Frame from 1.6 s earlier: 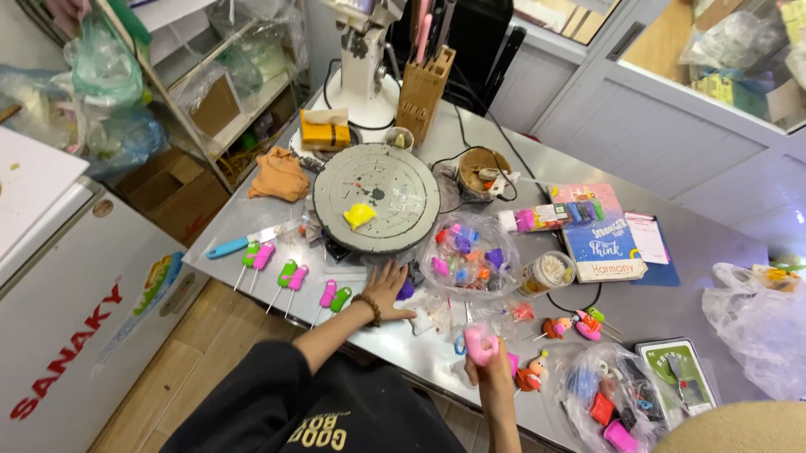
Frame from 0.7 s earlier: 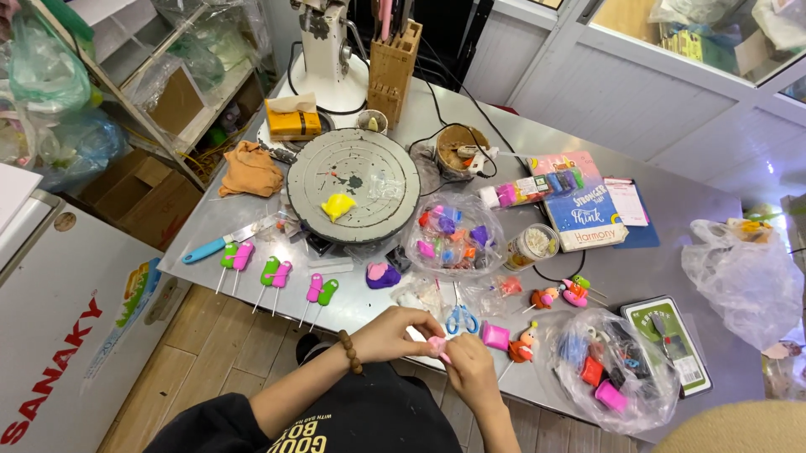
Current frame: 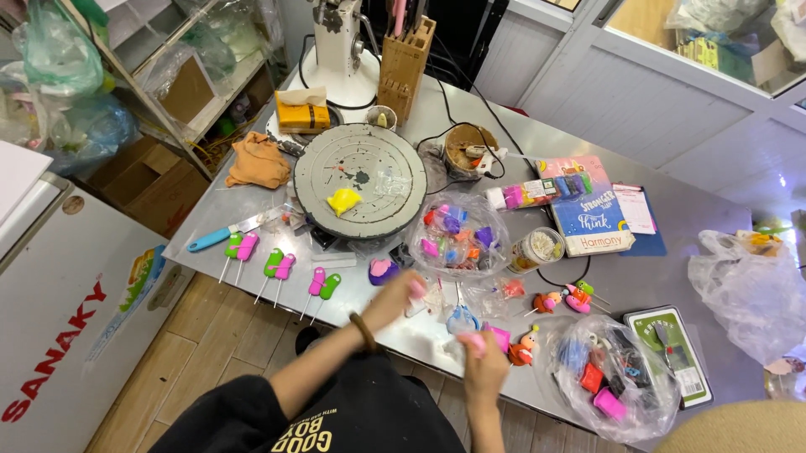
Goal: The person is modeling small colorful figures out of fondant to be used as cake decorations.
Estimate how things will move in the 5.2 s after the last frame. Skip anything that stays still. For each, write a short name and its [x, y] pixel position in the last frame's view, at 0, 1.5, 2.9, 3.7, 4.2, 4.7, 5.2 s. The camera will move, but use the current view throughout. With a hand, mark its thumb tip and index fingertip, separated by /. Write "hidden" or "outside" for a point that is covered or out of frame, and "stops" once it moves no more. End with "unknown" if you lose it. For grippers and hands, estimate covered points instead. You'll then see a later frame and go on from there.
light pink fondant in plastic wrap: [471, 341] [453, 344] [436, 362] [479, 246] [480, 218] stops
purple and pink fondant lump: [383, 271] [383, 271] [383, 271] [383, 271] [419, 304] [376, 315] [387, 314]
left hand: [417, 292]/[424, 288] [449, 332]/[446, 331] [451, 347]/[437, 346] [404, 298]/[394, 275] [429, 309]/[429, 300] [339, 324]/[329, 298] [338, 300]/[353, 290]
right hand: [462, 335]/[469, 340] [469, 343]/[465, 320] [452, 344]/[449, 346] [505, 274]/[499, 265] [463, 313]/[426, 305] [379, 324]/[384, 305] [415, 292]/[404, 296]

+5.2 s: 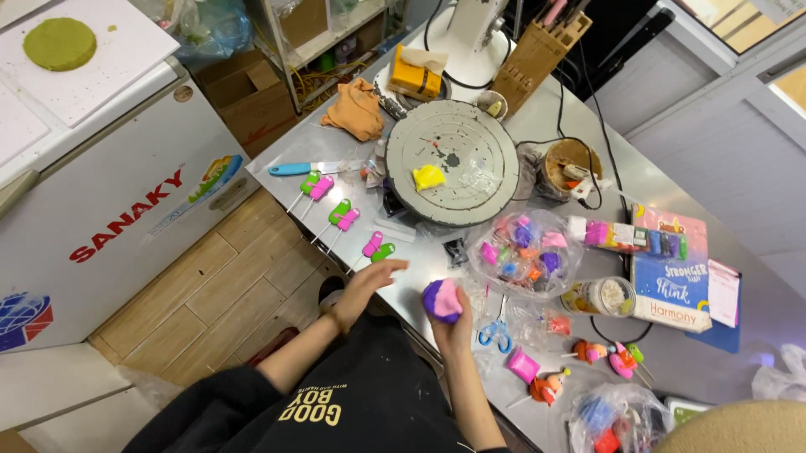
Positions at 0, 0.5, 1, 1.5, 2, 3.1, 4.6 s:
purple and pink fondant lump: [442, 301] [490, 370] [503, 338] [518, 363] [547, 375] [497, 359] [569, 353]
left hand: [392, 269]/[407, 264] [504, 389]/[509, 387] [460, 298]/[517, 285] [486, 362]/[530, 324] [512, 339]/[519, 330] [457, 335]/[505, 303] [447, 301]/[454, 303]
right hand: [461, 285]/[449, 284] [491, 380]/[558, 379] [450, 343]/[507, 287] [561, 371]/[499, 290] [573, 385]/[546, 302] [515, 346]/[480, 302] [546, 352]/[587, 326]

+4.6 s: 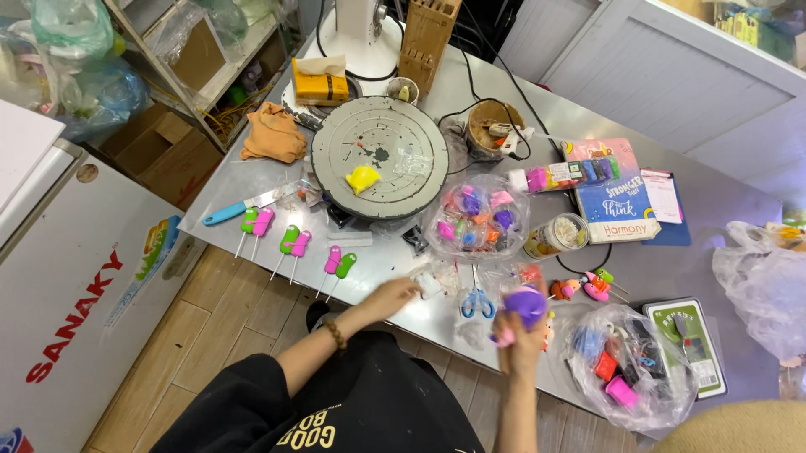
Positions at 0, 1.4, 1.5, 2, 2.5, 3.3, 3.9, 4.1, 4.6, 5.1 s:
purple and pink fondant lump: [523, 311] [448, 357] [432, 356] [395, 317] [366, 369] [394, 339] [413, 320] [369, 353] [396, 341] [426, 325]
left hand: [415, 294]/[423, 294] [432, 349]/[454, 339] [414, 365]/[442, 330] [391, 317]/[396, 308] [363, 337]/[384, 316] [371, 328]/[388, 324] [345, 354]/[358, 317] [350, 350]/[369, 351] [358, 357]/[369, 331] [368, 322]/[386, 328]
right hand: [512, 314]/[544, 277] [440, 367]/[432, 368] [459, 351]/[439, 339] [391, 313]/[404, 282] [345, 363]/[360, 356] [408, 336]/[431, 329] [392, 338]/[432, 283] [388, 335]/[411, 293] [403, 357]/[411, 349] [472, 315]/[471, 312]

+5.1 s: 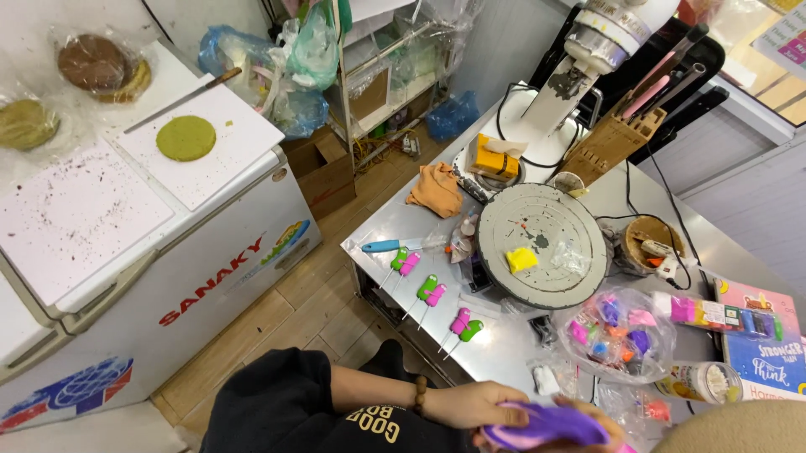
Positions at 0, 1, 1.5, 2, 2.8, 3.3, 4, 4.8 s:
purple and pink fondant lump: [548, 428] [522, 398] [537, 421] [518, 378] [474, 357] [515, 372] [522, 373] [518, 409]
left hand: [519, 415]/[525, 423] [507, 381]/[506, 374] [512, 397]/[513, 393] [524, 406]/[526, 359] [457, 310]/[497, 339] [472, 337]/[524, 342] [534, 381]/[556, 346] [531, 410]/[527, 417]
right hand: [583, 429]/[580, 424] [557, 399]/[528, 390] [534, 412]/[513, 389] unknown

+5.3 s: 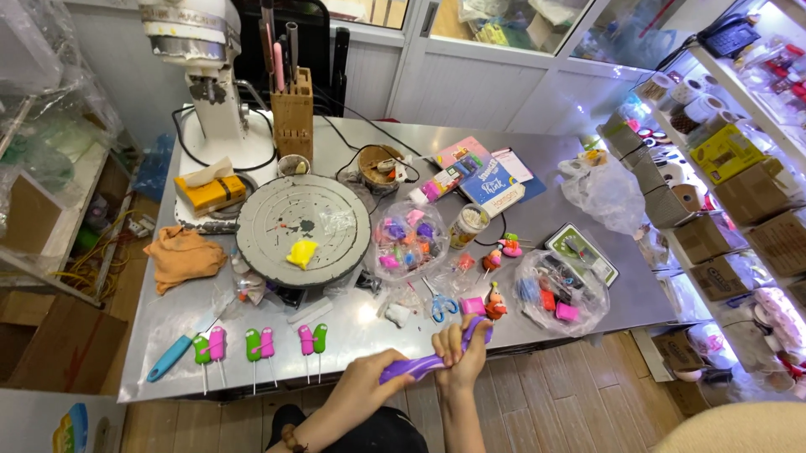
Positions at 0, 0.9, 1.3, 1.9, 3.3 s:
purple and pink fondant lump: [432, 361] [404, 353] [390, 393] [392, 373] [408, 380]
left hand: [409, 383]/[407, 370] [398, 391]/[396, 369] [407, 396]/[409, 365] [406, 361]/[389, 358] [419, 379]/[428, 341]
right hand: [495, 326]/[466, 328] [402, 342]/[411, 331] [437, 353]/[382, 323] [408, 340]/[351, 342] [440, 340]/[407, 319]

